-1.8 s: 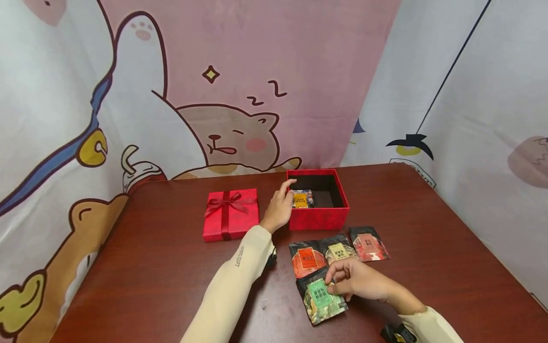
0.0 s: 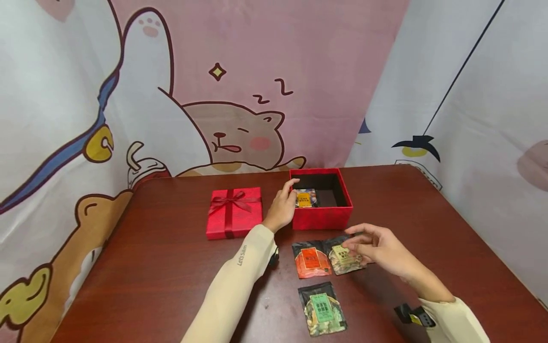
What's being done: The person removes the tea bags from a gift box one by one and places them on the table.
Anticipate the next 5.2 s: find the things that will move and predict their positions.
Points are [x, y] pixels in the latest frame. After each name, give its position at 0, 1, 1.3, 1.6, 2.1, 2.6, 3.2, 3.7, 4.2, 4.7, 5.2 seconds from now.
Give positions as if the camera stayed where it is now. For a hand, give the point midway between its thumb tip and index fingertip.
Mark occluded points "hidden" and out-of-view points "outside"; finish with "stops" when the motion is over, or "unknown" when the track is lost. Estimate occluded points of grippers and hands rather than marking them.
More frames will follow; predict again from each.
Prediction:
right hand: [353, 240] [330, 191] [327, 188] [324, 185] [320, 185] [317, 185] [316, 186] stops

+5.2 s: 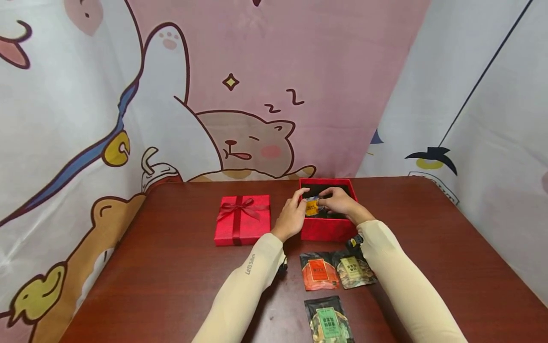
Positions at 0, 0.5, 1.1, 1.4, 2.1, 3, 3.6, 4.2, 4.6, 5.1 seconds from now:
tea bag with yellow-orange label: [314, 208] [313, 205] [313, 201] [314, 199] [316, 194] [318, 193] [321, 195] [323, 198] [327, 202] [329, 209]
right hand: [324, 200] [321, 202] [322, 195] [324, 193] [327, 188] [329, 186] [334, 189] [336, 192] [340, 195] [343, 202]

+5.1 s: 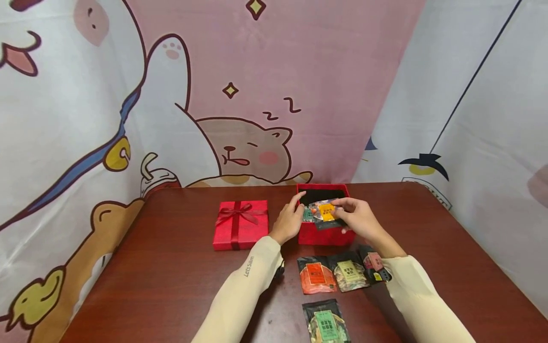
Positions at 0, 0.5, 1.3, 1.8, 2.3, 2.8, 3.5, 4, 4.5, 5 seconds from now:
tea bag with yellow-orange label: [325, 213] [329, 218] [334, 229] [338, 238] [345, 251] [353, 269] [361, 290] [363, 304] [365, 317] [368, 319]
right hand: [339, 207] [341, 212] [346, 223] [349, 231] [354, 243] [364, 260] [370, 282] [373, 294] [376, 305] [378, 309]

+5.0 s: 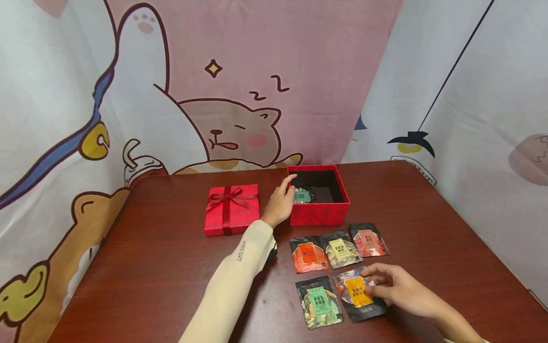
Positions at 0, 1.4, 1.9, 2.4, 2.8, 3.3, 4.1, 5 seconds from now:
right hand: [369, 282] [377, 278] [376, 273] [374, 265] [370, 257] [362, 239] [350, 210] [333, 185]

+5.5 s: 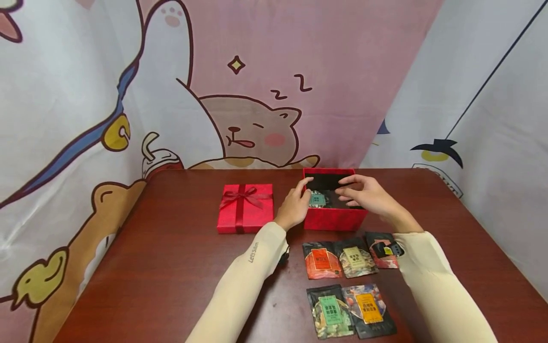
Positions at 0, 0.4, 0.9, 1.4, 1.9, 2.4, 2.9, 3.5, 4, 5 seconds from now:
right hand: [346, 187] [341, 186] [334, 185] [331, 186] stops

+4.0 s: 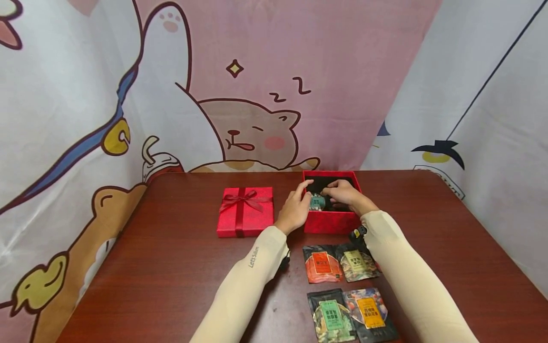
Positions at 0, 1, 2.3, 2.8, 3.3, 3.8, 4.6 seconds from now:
tea bag with teal label: [318, 202] [318, 196] [321, 191] [323, 192] [326, 192] [329, 194] [335, 195]
right hand: [331, 189] [328, 191] [335, 185] [339, 186] [343, 187] [347, 188] [352, 190]

